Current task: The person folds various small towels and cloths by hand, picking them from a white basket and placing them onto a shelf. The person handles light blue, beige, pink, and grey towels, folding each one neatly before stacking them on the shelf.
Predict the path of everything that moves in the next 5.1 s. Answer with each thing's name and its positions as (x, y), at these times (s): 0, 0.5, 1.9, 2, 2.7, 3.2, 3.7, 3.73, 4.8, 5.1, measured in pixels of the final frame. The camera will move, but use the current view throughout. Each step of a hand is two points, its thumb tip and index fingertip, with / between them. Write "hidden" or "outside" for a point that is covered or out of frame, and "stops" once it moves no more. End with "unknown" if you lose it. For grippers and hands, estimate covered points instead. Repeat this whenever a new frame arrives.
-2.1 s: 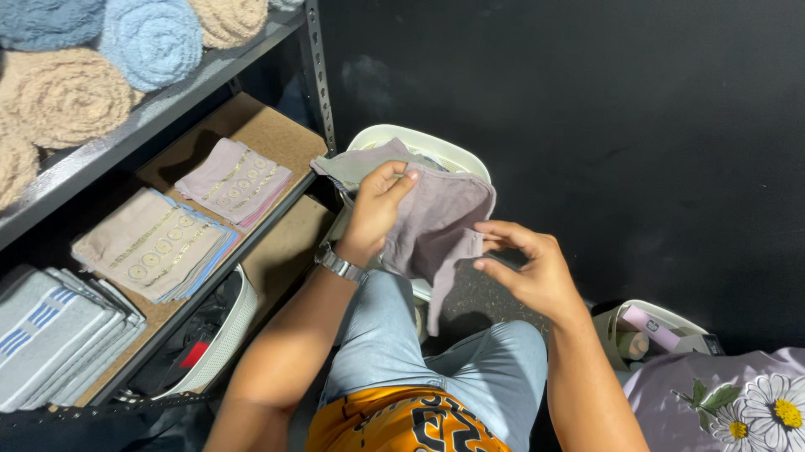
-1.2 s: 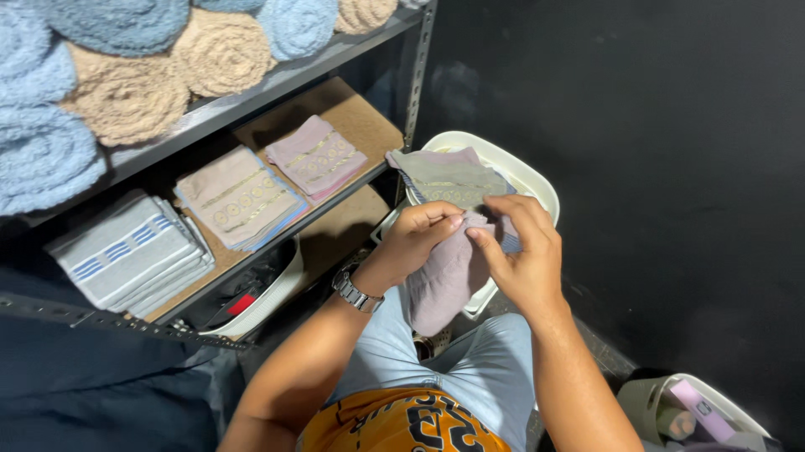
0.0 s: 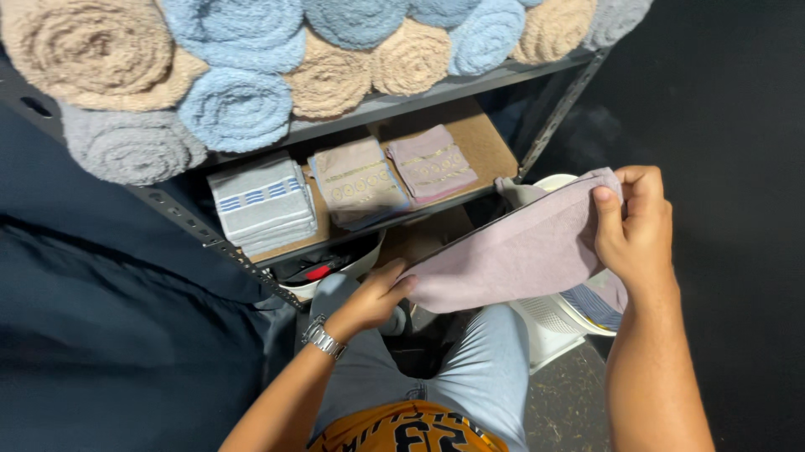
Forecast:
pink towel with gold trim: (516, 251) (472, 232) (411, 239) (412, 238) (424, 277) (435, 290) (406, 250) (406, 249) (441, 161) (440, 170)
left hand: (415, 285)/(404, 294) (371, 270)/(371, 275) (410, 260)/(406, 245) (417, 264)/(405, 246) (390, 260)/(397, 249) (409, 288)/(416, 257) (395, 224)/(382, 207) (394, 223)/(381, 205) (412, 154)/(415, 169) (415, 172)/(413, 192)
right hand: (603, 192)/(618, 193) (565, 175)/(566, 181) (419, 265)/(412, 263) (418, 271)/(410, 267) (456, 271)/(461, 262) (468, 264)/(469, 264) (439, 266)/(446, 251) (436, 266)/(445, 250) (465, 164)/(462, 131) (463, 167)/(461, 138)

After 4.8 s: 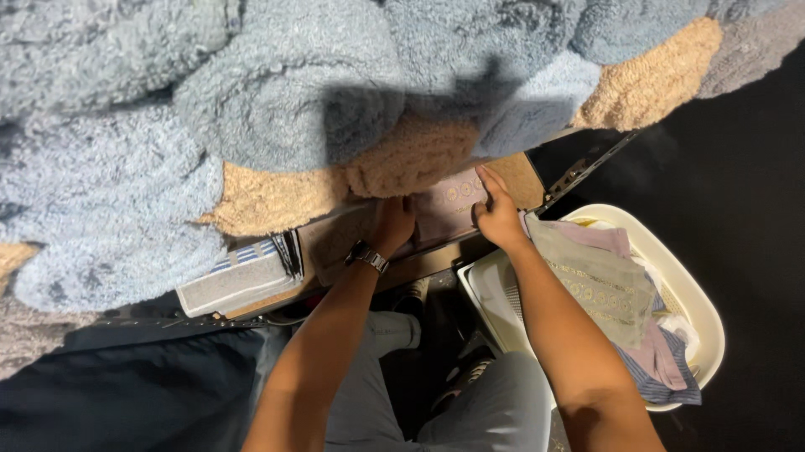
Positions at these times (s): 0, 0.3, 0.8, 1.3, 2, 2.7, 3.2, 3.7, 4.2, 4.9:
grey-green towel with gold trim: (599, 279) (599, 279) (599, 279) (614, 294) (621, 351) outside outside outside outside (603, 410)
left hand: (411, 195)/(415, 214) (416, 211)/(412, 235) (428, 226)/(422, 193) (495, 300)/(497, 264) (602, 356)/(603, 342) (615, 441)/(602, 425) (672, 423)/(653, 422) outside outside (630, 323)/(628, 330)
right hand: (476, 207)/(474, 166) (474, 207)/(473, 170) (510, 232)/(523, 211) (556, 266)/(561, 247) (609, 385)/(614, 379) outside outside outside outside outside

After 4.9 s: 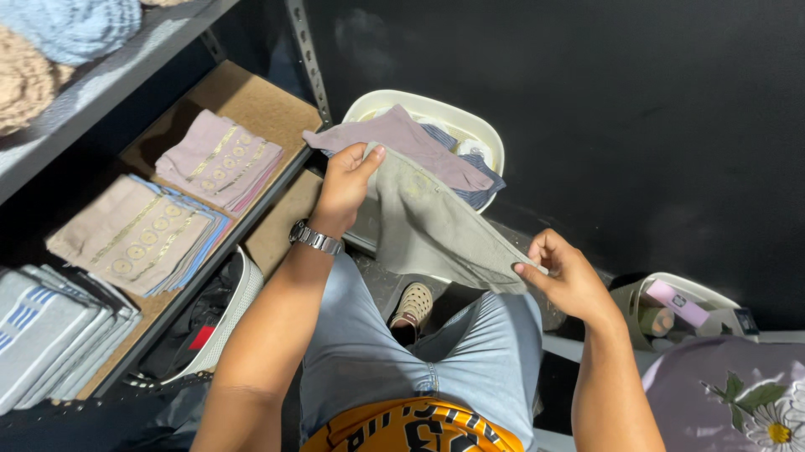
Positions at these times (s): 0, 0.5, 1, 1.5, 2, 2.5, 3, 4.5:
grey-green towel with gold trim: (430, 226) (407, 201) (348, 240) (300, 258) (275, 248) (322, 235) (350, 225) (443, 218)
left hand: (382, 144)/(386, 151) (359, 150)/(372, 147) (343, 184)/(354, 171) (283, 205)/(301, 189) (282, 241)/(252, 222) (337, 263)/(310, 272) (271, 269)/(250, 285) (369, 182)/(368, 174)
right hand: (520, 274)/(527, 267) (468, 249)/(459, 221) (349, 207)/(347, 194) (288, 212)/(278, 190) (258, 208)/(256, 188) (288, 196)/(289, 166) (413, 139)/(428, 116) (522, 193)/(524, 188)

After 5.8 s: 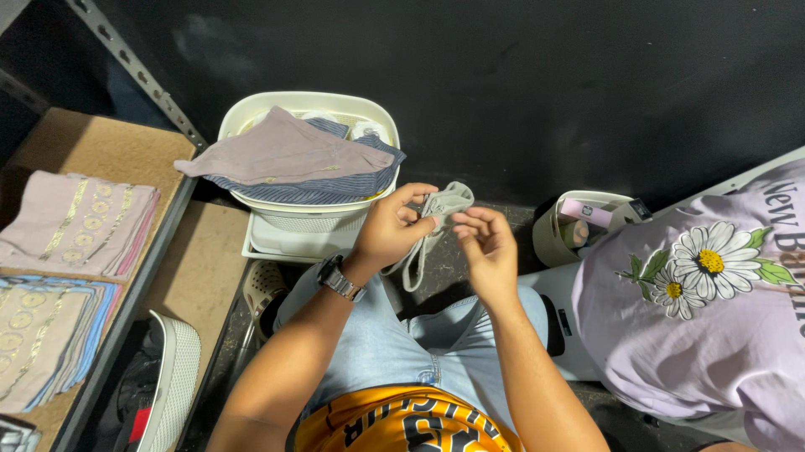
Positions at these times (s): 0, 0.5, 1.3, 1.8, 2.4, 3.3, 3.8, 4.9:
grey-green towel with gold trim: (434, 223) (401, 246) (274, 290) (247, 310) (83, 245) (86, 227) (63, 217) (63, 217)
pink towel with gold trim: (284, 151) (284, 151) (284, 151) (284, 151) (284, 151) (284, 151) (284, 151) (298, 179)
left hand: (434, 228)/(434, 196) (371, 227)/(375, 198) (238, 298)/(241, 300) (204, 345)/(188, 315) (80, 298)/(16, 257) (97, 258)/(48, 252) (100, 259)/(19, 236) (342, 247)/(348, 241)
right hand: (463, 239)/(470, 216) (445, 237)/(442, 228) (295, 245)/(294, 240) (278, 262)/(273, 242) (153, 217)/(105, 197) (70, 190)/(88, 196) (170, 185)/(145, 151) (356, 248)/(365, 216)

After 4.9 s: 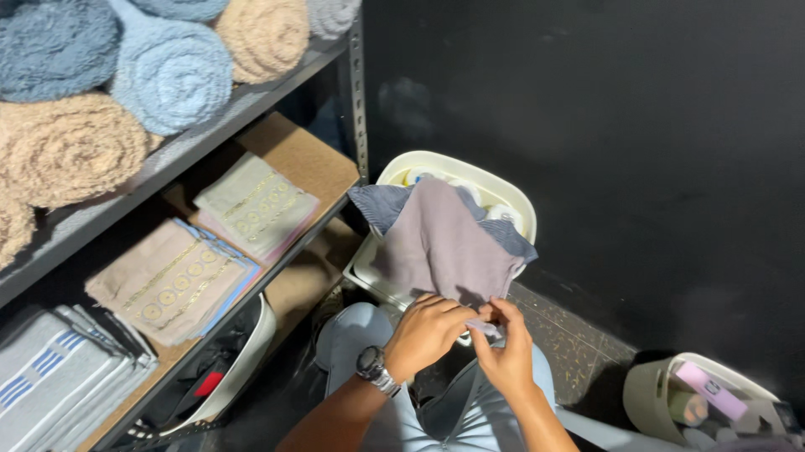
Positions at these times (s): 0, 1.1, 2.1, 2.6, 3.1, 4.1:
pink towel with gold trim: (447, 249) (548, 349) (557, 413) (560, 413) (551, 399) (574, 319)
left hand: (463, 328)/(471, 325) (538, 298)/(541, 307) (602, 401)/(599, 386) (606, 404)/(593, 395) (592, 396)/(587, 387) (472, 304)/(481, 300)
right hand: (472, 332)/(493, 307) (658, 401)/(663, 394) (614, 414)/(606, 380) (620, 414)/(607, 374) (596, 401)/(603, 364) (724, 358)/(725, 349)

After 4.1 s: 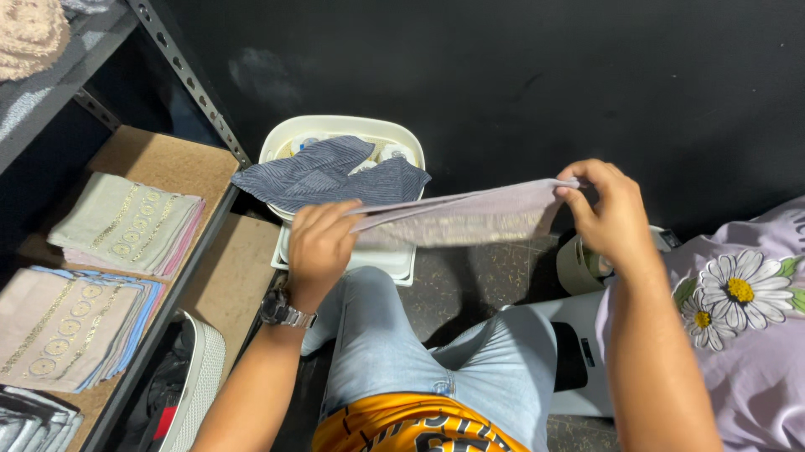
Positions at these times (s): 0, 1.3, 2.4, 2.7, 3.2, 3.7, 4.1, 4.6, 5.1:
pink towel with gold trim: (459, 217) (438, 209) (390, 319) (370, 320) (273, 352) (258, 317) (235, 334) (208, 333) (223, 293)
left hand: (360, 233)/(369, 228) (313, 198)/(322, 184) (341, 268)/(331, 233) (321, 276)/(293, 240) (269, 291)/(200, 228) (159, 342)/(227, 289) (183, 341)/(174, 334) (162, 374)/(120, 369) (200, 353)/(183, 322)
right hand: (562, 198)/(561, 191) (569, 203)/(573, 192) (395, 245)/(403, 223) (356, 248)/(359, 229) (278, 289)/(252, 262) (251, 261)/(260, 249) (245, 279)/(240, 258) (249, 304)/(223, 276) (264, 268)/(233, 240)

